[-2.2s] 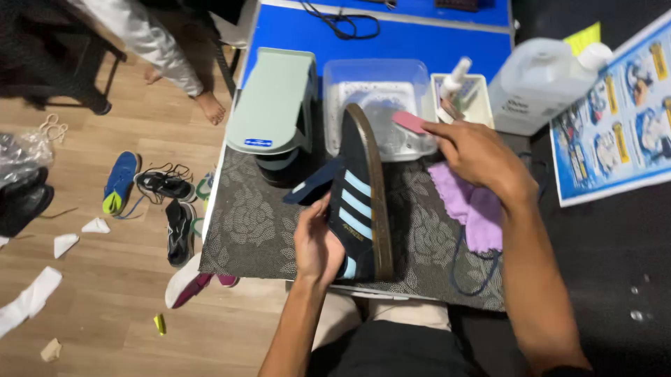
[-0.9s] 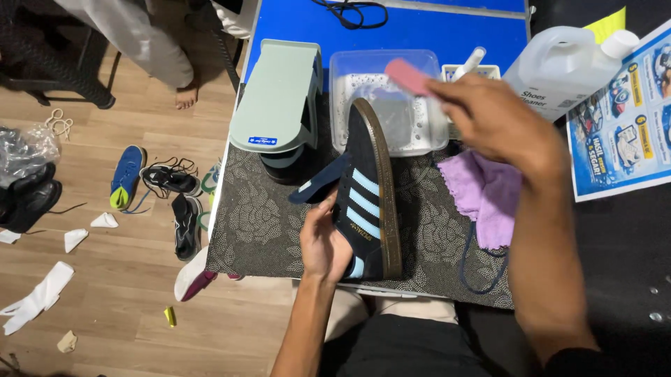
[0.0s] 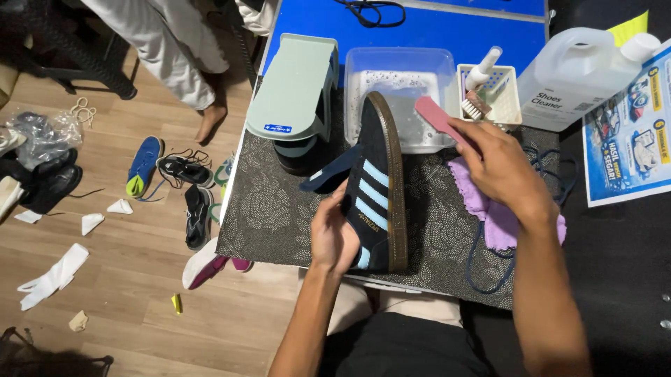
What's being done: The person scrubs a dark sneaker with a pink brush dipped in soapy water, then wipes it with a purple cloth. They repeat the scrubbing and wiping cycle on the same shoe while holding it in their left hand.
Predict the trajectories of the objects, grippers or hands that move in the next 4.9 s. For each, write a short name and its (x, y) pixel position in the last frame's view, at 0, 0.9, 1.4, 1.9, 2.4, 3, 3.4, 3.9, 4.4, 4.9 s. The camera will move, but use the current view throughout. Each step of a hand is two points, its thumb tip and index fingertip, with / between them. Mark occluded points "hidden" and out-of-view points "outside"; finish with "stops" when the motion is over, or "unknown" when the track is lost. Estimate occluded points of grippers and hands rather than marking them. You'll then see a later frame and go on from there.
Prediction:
pink brush: (445, 123) (404, 110) (402, 104) (405, 107) (411, 109) (401, 121) (408, 106) (411, 107) (419, 111) (414, 113)
left hand: (340, 193)/(357, 175) (331, 228)/(329, 202) (307, 220)/(289, 197) (319, 223)/(326, 215) (319, 223)/(326, 215) (318, 223)/(325, 215) (321, 224)/(328, 216) (321, 226)/(333, 218) (349, 195)/(362, 184) (339, 196)/(354, 175)
right hand: (459, 146)/(450, 119) (429, 127)/(405, 126) (429, 125)/(405, 120) (424, 119)/(401, 118) (426, 118)/(426, 104) (409, 135)/(393, 135) (428, 123)/(408, 116) (435, 123)/(411, 115) (423, 130)/(420, 129) (426, 131)/(412, 127)

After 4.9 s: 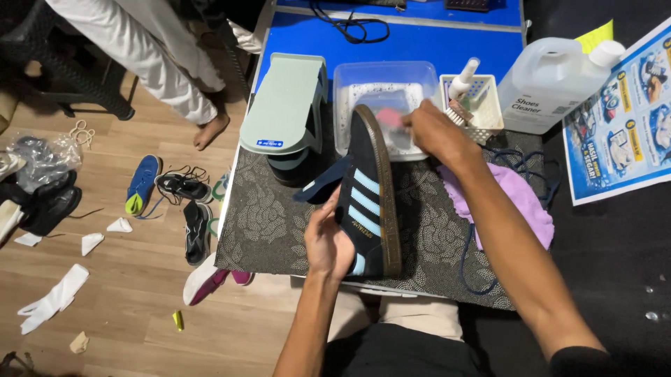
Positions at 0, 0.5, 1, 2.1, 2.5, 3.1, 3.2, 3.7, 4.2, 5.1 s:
dark sneaker with light blue stripes: (368, 196) (376, 196) (371, 194) (391, 194) (384, 193) (366, 196) (367, 198) (371, 194) (369, 195) (378, 197)
pink brush: (399, 119) (402, 121) (422, 130) (405, 242) (408, 200) (424, 116) (404, 116) (395, 135) (414, 199) (405, 201)
left hand: (330, 203)/(344, 181) (341, 210)/(354, 187) (347, 202)/(360, 191) (334, 190)/(384, 186) (327, 189)/(377, 179) (323, 193)/(356, 177) (328, 202)/(352, 184) (337, 200)/(357, 187) (328, 191)/(352, 173) (326, 192)/(367, 171)
right hand: (411, 136)/(399, 133) (411, 136)/(415, 122) (440, 149)/(424, 130) (421, 258)/(400, 241) (418, 215)/(411, 205) (429, 130)/(424, 115) (408, 125)/(404, 115) (393, 135)/(383, 133) (430, 211)/(426, 215) (421, 215)/(415, 201)

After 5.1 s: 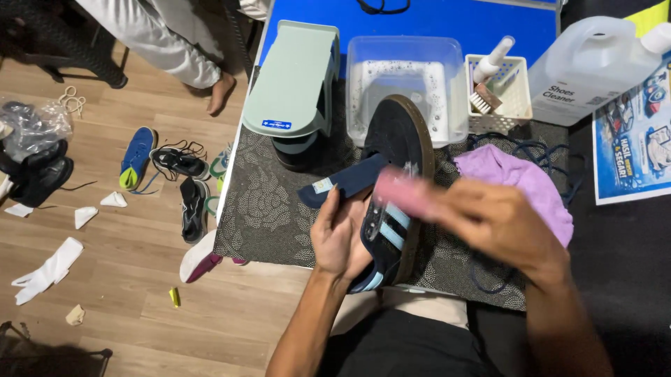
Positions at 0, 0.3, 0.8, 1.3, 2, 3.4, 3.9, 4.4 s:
dark sneaker with light blue stripes: (394, 195) (398, 196) (396, 195) (385, 191) (384, 189) (382, 189) (380, 193) (386, 198)
pink brush: (423, 200) (428, 190) (424, 188) (423, 196) (419, 224) (430, 231) (439, 208) (411, 114)
left hand: (337, 187)/(384, 165) (336, 188)/(389, 167) (330, 176)/(389, 166) (319, 175)/(376, 162) (319, 173)/(377, 159) (314, 174)/(376, 160) (313, 180)/(371, 164) (344, 201)/(374, 189)
right hand: (439, 216)/(433, 200) (433, 212)/(428, 178) (433, 208)/(424, 188) (431, 215)/(428, 197) (434, 239)/(418, 227) (444, 245)/(425, 231) (455, 226)/(436, 207) (417, 117)/(407, 113)

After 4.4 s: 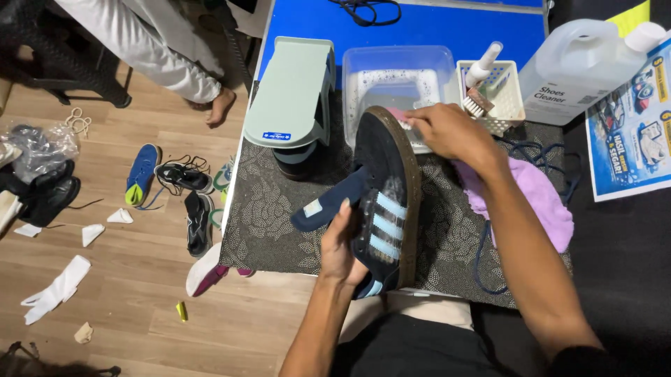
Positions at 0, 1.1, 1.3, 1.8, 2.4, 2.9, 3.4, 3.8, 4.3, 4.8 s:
dark sneaker with light blue stripes: (386, 201) (397, 198) (396, 197) (389, 193) (400, 192) (403, 197) (408, 196) (393, 191) (384, 191) (385, 192)
pink brush: (407, 118) (429, 183) (430, 191) (429, 204) (407, 251) (418, 227) (419, 247) (429, 216) (426, 241) (466, 189)
left hand: (345, 205)/(374, 192) (350, 190)/(390, 176) (344, 186)/(388, 170) (339, 175)/(384, 162) (333, 181)/(397, 165) (332, 188)/(400, 177) (336, 187)/(400, 172) (321, 174)/(388, 164) (317, 177)/(382, 165) (311, 183)/(378, 168)
right hand: (413, 121)/(402, 118) (442, 206)/(440, 183) (446, 213)/(439, 189) (437, 221)/(439, 208) (425, 264)/(399, 254) (433, 246)/(411, 228) (435, 262)/(415, 257) (434, 234)/(425, 213) (437, 255)/(427, 241) (474, 204)/(483, 204)

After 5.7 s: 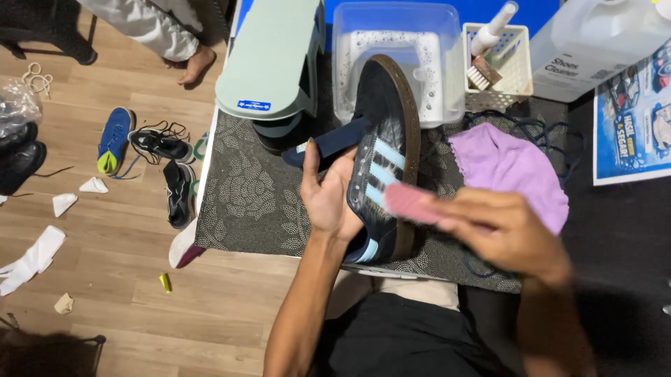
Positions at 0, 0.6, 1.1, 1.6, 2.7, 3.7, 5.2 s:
dark sneaker with light blue stripes: (384, 161) (387, 166) (387, 165) (388, 167) (403, 177) (388, 182) (417, 144)
pink brush: (430, 209) (425, 218) (428, 246) (429, 229) (448, 210) (472, 81) (453, 107)
purple cloth: (510, 171) (510, 171) (510, 171) (510, 171) (510, 171) (510, 171) (378, 272)
left hand: (310, 143)/(382, 129) (314, 140)/(387, 138) (314, 141)/(387, 134) (315, 142)/(389, 138) (327, 150)/(402, 142) (307, 163)/(380, 146) (364, 142)/(396, 116)
right hand: (443, 232)/(427, 207) (435, 231)/(430, 217) (438, 262)/(418, 244) (442, 239)/(428, 229) (461, 228)/(439, 208) (459, 108)/(462, 75) (324, 294)/(326, 274)

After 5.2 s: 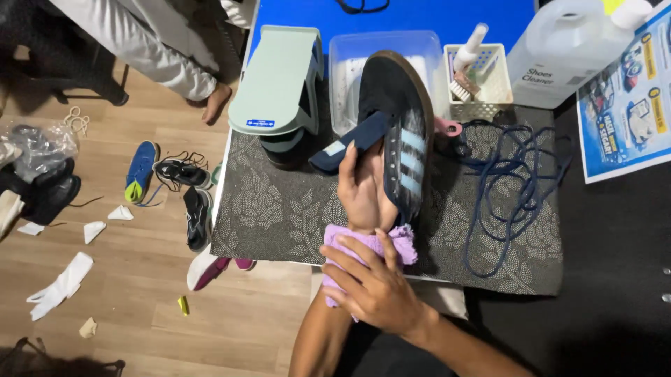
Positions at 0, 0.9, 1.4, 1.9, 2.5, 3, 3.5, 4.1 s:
dark sneaker with light blue stripes: (399, 145) (400, 193) (406, 196) (397, 197) (394, 197) (389, 199) (399, 196) (398, 195)
purple cloth: (365, 254) (400, 167) (416, 176) (426, 176) (405, 201) (438, 215) (413, 178) (395, 203)
left hand: (352, 146)/(379, 121) (349, 168)/(398, 149) (349, 179)/(399, 152) (337, 185)/(389, 161) (331, 190)/(381, 160) (326, 188)/(373, 160) (340, 189)/(389, 154) (336, 191)/(388, 162)
right hand: (323, 287)/(324, 269) (394, 166)/(388, 135) (428, 186)/(415, 152) (449, 194)/(439, 145) (412, 227)/(397, 198) (464, 220)/(440, 203) (421, 195)/(408, 170) (394, 225)/(383, 207)

